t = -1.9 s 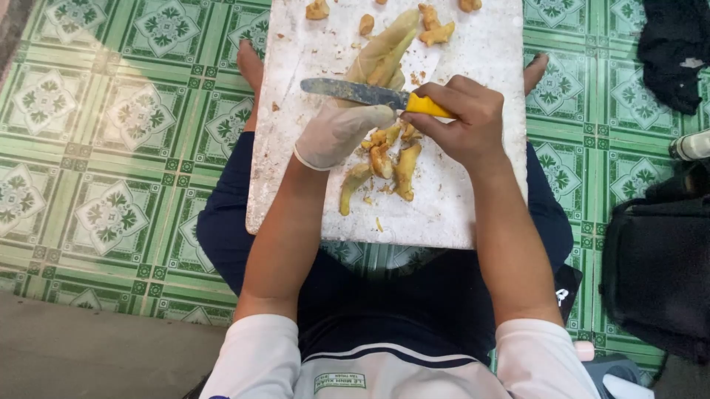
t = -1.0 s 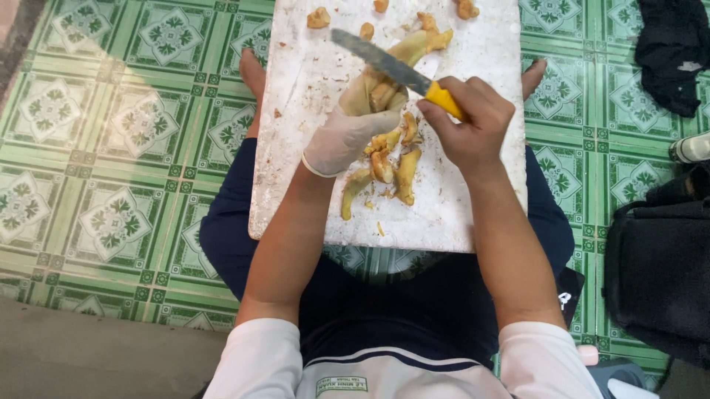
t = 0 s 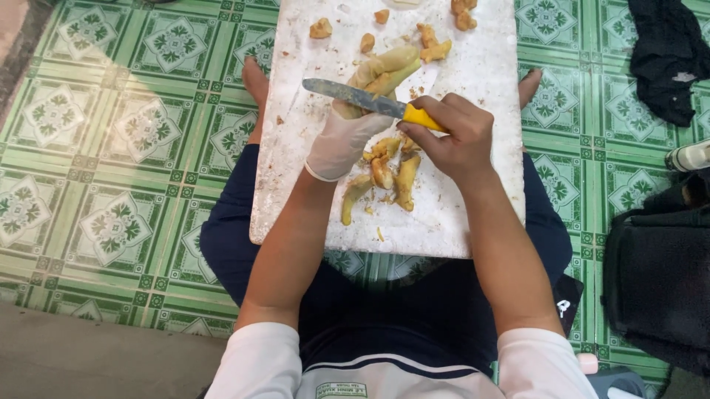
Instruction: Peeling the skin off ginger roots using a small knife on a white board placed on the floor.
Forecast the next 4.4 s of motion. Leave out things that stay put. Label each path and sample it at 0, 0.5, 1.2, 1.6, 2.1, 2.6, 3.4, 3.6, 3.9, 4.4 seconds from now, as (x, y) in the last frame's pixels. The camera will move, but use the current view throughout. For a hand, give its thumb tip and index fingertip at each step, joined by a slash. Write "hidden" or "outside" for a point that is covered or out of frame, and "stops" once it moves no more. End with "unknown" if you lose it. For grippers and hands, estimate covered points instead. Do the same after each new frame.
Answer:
yellow-handled knife: (377, 104) (373, 98) (374, 104) (376, 94) (398, 71) (384, 86) (381, 88) (390, 78) (417, 59) (403, 74)
long, partly peeled ginger root: (387, 82) (385, 77) (380, 75) (383, 74) (375, 79) (372, 69) (339, 57) (313, 45) (331, 55) (348, 68)
left hand: (399, 120)/(398, 61) (390, 109)/(391, 60) (398, 113)/(396, 53) (388, 114)/(392, 52) (385, 110)/(385, 46) (390, 96)/(378, 39) (366, 69)/(347, 26) (303, 46)/(301, 18) (288, 48)/(340, 18) (292, 54)/(360, 43)
right hand: (399, 124)/(415, 102) (395, 122)/(414, 99) (396, 125)/(413, 103) (397, 119)/(416, 97) (411, 104)/(432, 86) (405, 112)/(424, 89) (405, 111)/(423, 90) (413, 104)/(431, 81) (429, 92)/(447, 76) (422, 98)/(434, 87)

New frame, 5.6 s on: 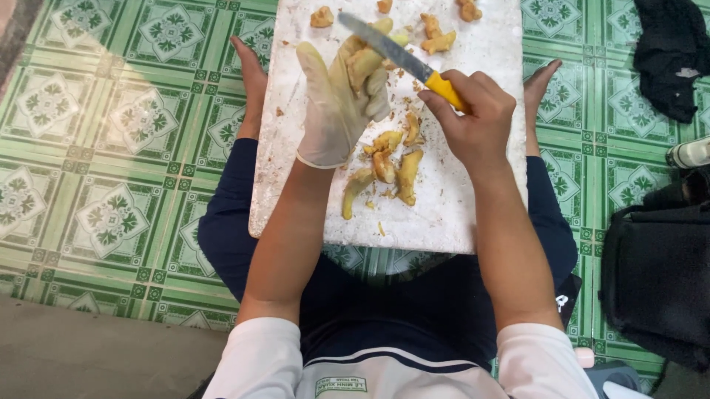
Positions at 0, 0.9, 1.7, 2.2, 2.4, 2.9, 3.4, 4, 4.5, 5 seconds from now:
yellow-handled knife: (406, 61) (379, 96) (374, 102) (368, 103) (367, 102) (364, 104) (376, 100) (384, 135) (374, 133) (379, 119)
long, partly peeled ginger root: (372, 58) (369, 46) (367, 48) (363, 49) (363, 50) (370, 56) (361, 50) (382, 87) (378, 97) (392, 82)
left hand: (297, 49)/(384, 30) (277, 55)/(363, 23) (283, 48)/(359, 26) (284, 47)/(356, 28) (289, 44)/(361, 29) (295, 48)/(364, 33) (338, 60)/(355, 27) (336, 59)/(395, 77) (372, 70)/(392, 39) (364, 78)/(406, 42)
right hand: (421, 93)/(440, 75) (402, 117)/(418, 91) (399, 121)/(413, 97) (394, 120)/(407, 96) (392, 120)/(406, 98) (389, 124)/(404, 98) (396, 124)/(415, 101) (393, 143)/(409, 120) (387, 141)/(406, 119) (392, 128)/(412, 112)

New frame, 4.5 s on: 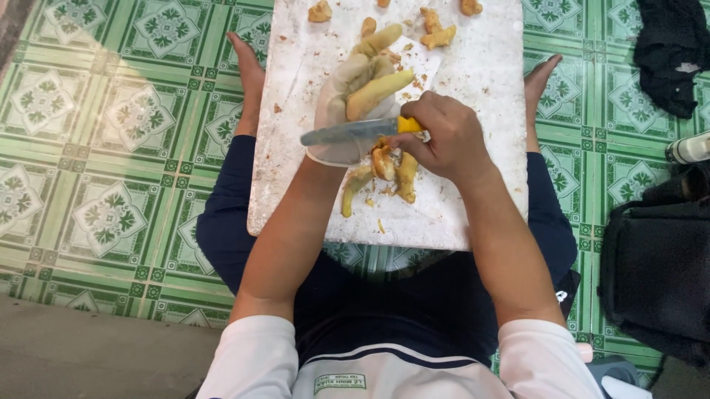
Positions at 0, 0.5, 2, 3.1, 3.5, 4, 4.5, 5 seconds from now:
yellow-handled knife: (372, 129) (377, 114) (371, 123) (365, 131) (364, 132) (364, 132) (366, 126) (358, 122)
long, partly peeled ginger root: (376, 92) (390, 77) (370, 87) (367, 86) (371, 89) (379, 93) (382, 91) (366, 84)
left hand: (369, 64)/(390, 32) (362, 72)/(404, 35) (376, 81)/(389, 45) (364, 63)/(374, 39) (369, 66)/(379, 43) (379, 76)/(386, 56) (379, 69)/(390, 38) (362, 65)/(391, 39)
right hand: (385, 137)/(405, 115) (390, 124)/(411, 108) (384, 134)/(405, 127) (378, 141)/(402, 126) (378, 141)/(402, 129) (377, 141)/(405, 132) (376, 144)/(402, 130) (382, 133)/(399, 116)

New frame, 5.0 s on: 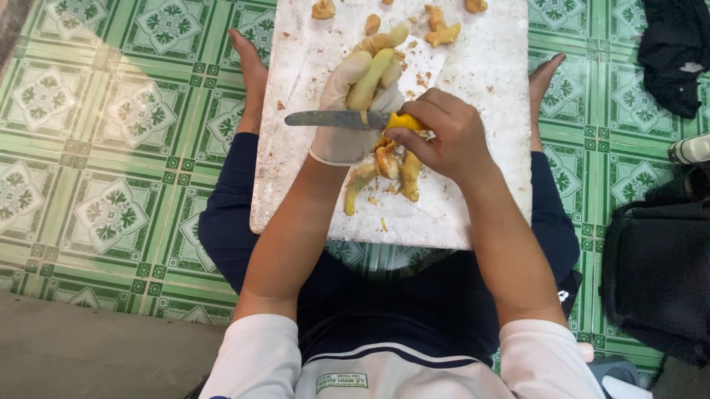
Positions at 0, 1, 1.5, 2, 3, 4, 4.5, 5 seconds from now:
yellow-handled knife: (361, 120) (357, 124) (359, 115) (355, 111) (356, 101) (358, 89) (357, 84) (372, 69)
long, partly peeled ginger root: (368, 81) (362, 79) (368, 79) (370, 81) (375, 85) (375, 84) (376, 82) (379, 94)
left hand: (365, 62)/(394, 35) (354, 59)/(384, 28) (359, 63)/(386, 35) (358, 67)/(388, 34) (365, 68)/(396, 40) (374, 70)/(399, 35) (377, 65)/(401, 32) (379, 71)/(404, 42)
right hand: (385, 131)/(402, 114) (384, 136)/(400, 118) (386, 129)/(402, 111) (384, 125)/(400, 108) (384, 121)/(401, 106) (385, 114)/(401, 100) (385, 113)/(401, 98) (401, 102)/(417, 91)

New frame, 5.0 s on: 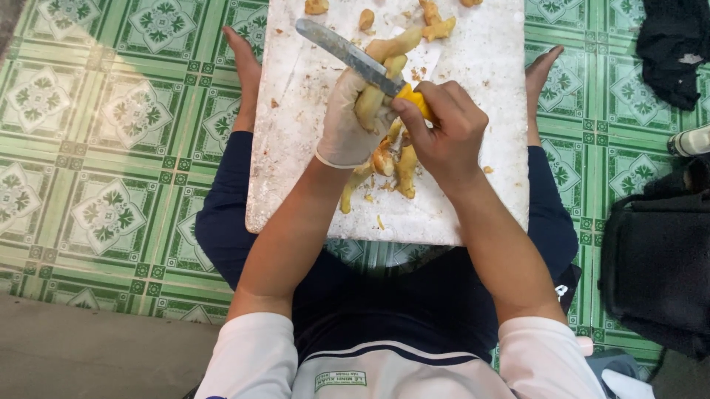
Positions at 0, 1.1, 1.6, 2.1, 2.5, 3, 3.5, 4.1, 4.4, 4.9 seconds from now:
yellow-handled knife: (367, 68) (453, 54) (374, 75) (377, 65) (416, 48) (449, 47) (411, 58) (363, 118) stops
long, partly peeled ginger root: (375, 93) (383, 89) (364, 83) (368, 85) (386, 98) (376, 91) (377, 77) (367, 72) (369, 75) (375, 71)
left hand: (374, 70)/(399, 40) (380, 65)/(405, 38) (358, 57)/(380, 34) (363, 66)/(372, 68) (388, 77)/(406, 64) (374, 67)/(414, 47) (359, 49)/(383, 40) (335, 36)/(389, 30) (368, 52)/(392, 34) (366, 48)/(394, 25)
right hand: (397, 100)/(413, 89) (437, 80)/(438, 64) (403, 94)/(418, 89) (400, 91)/(418, 85) (428, 75)/(440, 72) (462, 74)/(455, 69) (435, 88)/(433, 83) (388, 124)/(403, 112) stops

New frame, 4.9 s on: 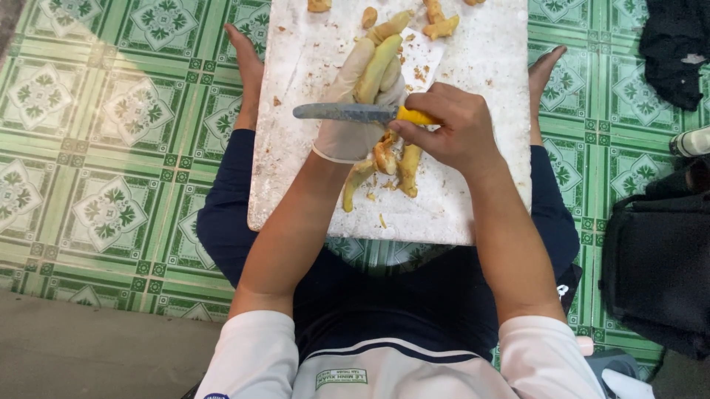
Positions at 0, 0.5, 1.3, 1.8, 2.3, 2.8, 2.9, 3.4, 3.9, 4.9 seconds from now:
yellow-handled knife: (368, 113) (366, 103) (371, 82) (377, 74) (390, 57) (392, 55) (392, 55) (433, 42) (406, 54) (401, 72)
long, partly peeled ginger root: (377, 70) (383, 69) (386, 76) (388, 81) (388, 86) (389, 84) (389, 84) (381, 79) (373, 82) (376, 72)
left hand: (369, 46)/(397, 23) (374, 54)/(398, 21) (382, 71)/(399, 35) (369, 71)/(392, 58) (378, 64)/(395, 66) (383, 62)/(401, 60) (381, 60)/(401, 56) (375, 55)/(407, 29) (371, 55)/(395, 54) (359, 45)/(376, 68)
right hand: (389, 121)/(405, 110) (389, 115)/(406, 103) (392, 105)/(407, 92) (397, 97)/(414, 86) (411, 85)/(427, 75) (411, 83)/(426, 74) (410, 82)/(425, 73) (442, 65)/(450, 63) (433, 79)/(431, 76) (428, 90)/(428, 87)

